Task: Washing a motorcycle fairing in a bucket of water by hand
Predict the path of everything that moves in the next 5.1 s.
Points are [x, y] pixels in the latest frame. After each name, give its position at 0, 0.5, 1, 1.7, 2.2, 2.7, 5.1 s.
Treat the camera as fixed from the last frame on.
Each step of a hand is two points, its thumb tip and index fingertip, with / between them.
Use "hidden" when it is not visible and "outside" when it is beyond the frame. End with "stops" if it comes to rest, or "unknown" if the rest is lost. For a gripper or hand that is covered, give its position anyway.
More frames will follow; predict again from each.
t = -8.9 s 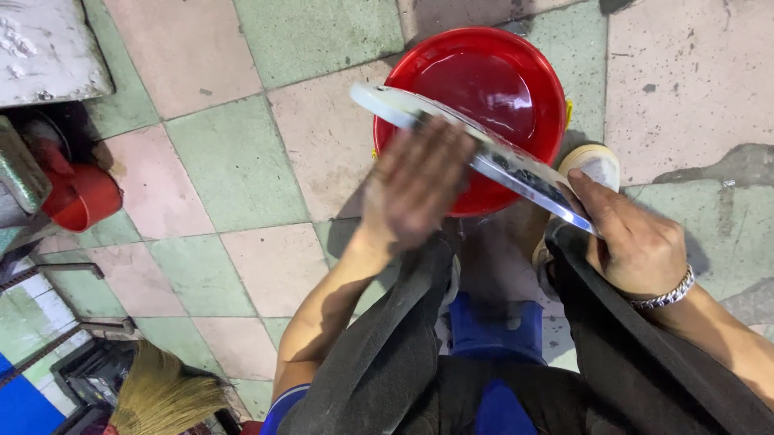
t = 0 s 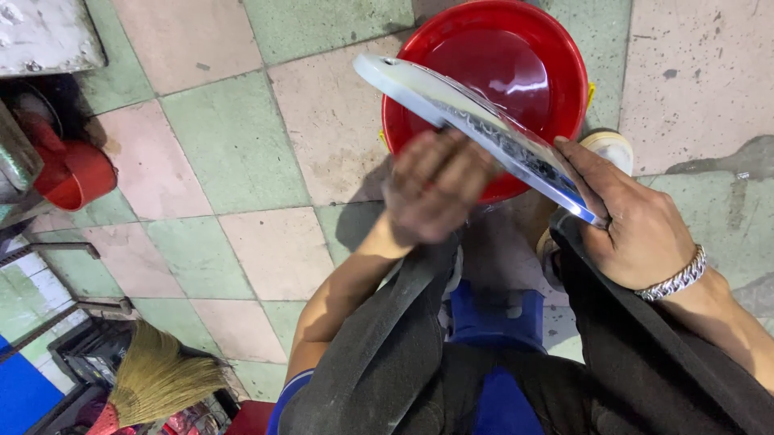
small dark scrubbing pad: [455, 138] [402, 111] [427, 130] [402, 124] [387, 113] [414, 129] [440, 143]
left hand: [433, 153]/[446, 148] [369, 153]/[399, 119] [458, 148]/[455, 144] [433, 145]/[427, 137] [418, 149]/[418, 135] [438, 159]/[438, 144] [483, 182]/[472, 153]

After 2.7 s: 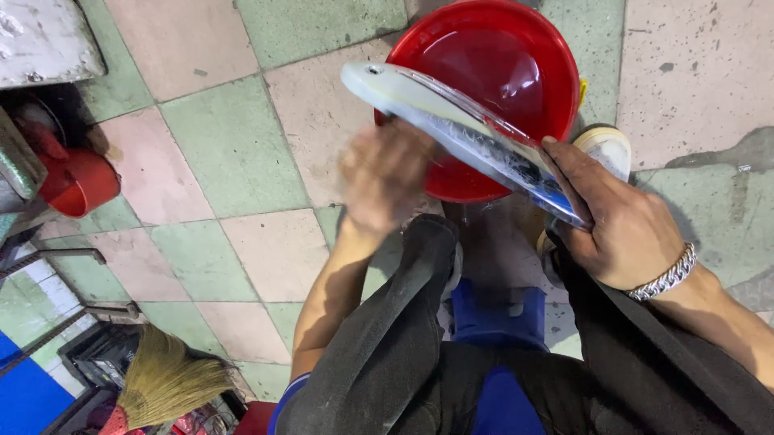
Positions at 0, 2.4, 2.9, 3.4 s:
small dark scrubbing pad: [406, 130] [433, 144] [459, 159] [423, 128]
left hand: [431, 160]/[430, 145] [477, 182]/[465, 153] [453, 182]/[470, 171] [459, 149]/[449, 144]

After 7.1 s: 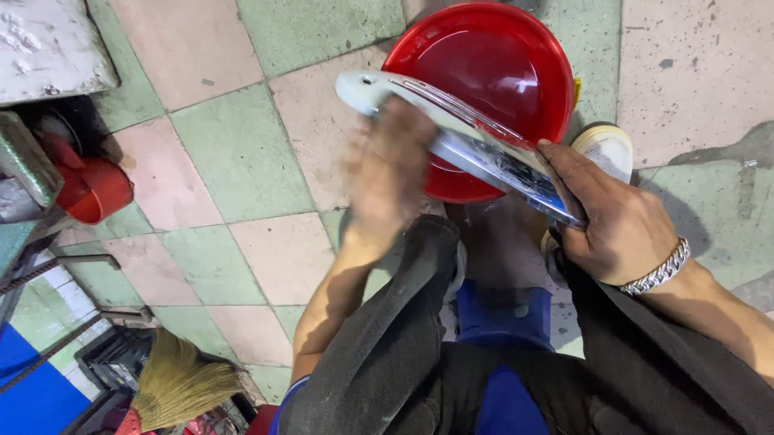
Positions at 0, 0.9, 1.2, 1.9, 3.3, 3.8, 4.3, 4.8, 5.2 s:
chrome and blue slotted motorcycle fairing: [466, 137] [525, 123] [503, 105] [476, 120] [520, 121] [537, 122] [512, 134] stops
small dark scrubbing pad: [402, 122] hidden hidden hidden [439, 95] [486, 108] [489, 106] [500, 130] [517, 140]
left hand: [418, 150]/[425, 124] [450, 141]/[457, 150] [452, 132]/[455, 144] [443, 108]/[441, 127] [435, 126]/[450, 83] [481, 144]/[480, 109] [489, 138]/[478, 98] [499, 159]/[496, 114] [516, 161]/[507, 127]
right hand: [580, 228]/[547, 143] [575, 208]/[582, 112] [548, 137]/[509, 90] [522, 165]/[499, 103] [576, 191]/[594, 132] [621, 184]/[600, 140] [563, 157]/[546, 134] [550, 147]/[533, 125] [551, 150]/[538, 125]

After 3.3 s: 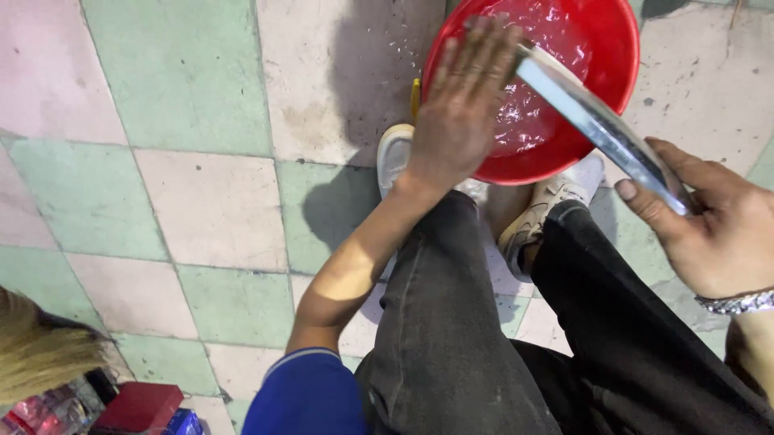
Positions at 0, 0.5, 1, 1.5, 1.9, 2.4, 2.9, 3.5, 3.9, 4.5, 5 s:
chrome and blue slotted motorcycle fairing: [583, 111] [604, 116] [564, 122] [571, 118] [568, 116] stops
small dark scrubbing pad: [508, 58] [553, 87] [535, 89] [553, 116] [562, 131] [527, 82] [552, 125] [537, 93] [542, 100] [531, 82] [545, 105]
left hand: [490, 92]/[525, 49] [529, 125]/[550, 86] [521, 123]/[529, 76] [540, 145]/[557, 97] [547, 152]/[564, 114] [531, 113]/[545, 86] [536, 141]/[552, 110] [536, 118]/[544, 86] [518, 121]/[550, 87] [551, 136]/[545, 77] [548, 178]/[579, 106]
right hand: [625, 191]/[649, 140] [669, 193]/[664, 148] [605, 157]/[602, 130] [610, 143]/[602, 117] [606, 147]/[600, 119] [608, 145]/[598, 117] [604, 147]/[597, 120] stops

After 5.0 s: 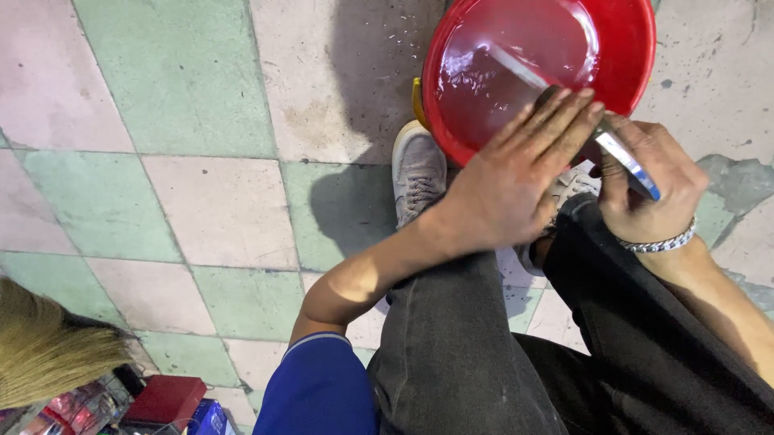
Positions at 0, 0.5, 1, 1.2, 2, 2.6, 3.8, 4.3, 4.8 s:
small dark scrubbing pad: [556, 101] [537, 75] [551, 99] [536, 89] [561, 108] [534, 87] [548, 103] hidden hidden
left hand: [560, 177]/[593, 103] [511, 141]/[551, 60] [535, 169]/[578, 92] [529, 153]/[555, 71] [537, 175]/[583, 96] [553, 119]/[534, 66] [547, 109]/[559, 96] [536, 98]/[542, 75] [540, 106]/[553, 94]
right hand: [614, 142]/[609, 115] [615, 146]/[607, 119] [614, 142]/[604, 116] [616, 143]/[607, 117] [609, 138]/[598, 112] [600, 129]/[595, 104] stops

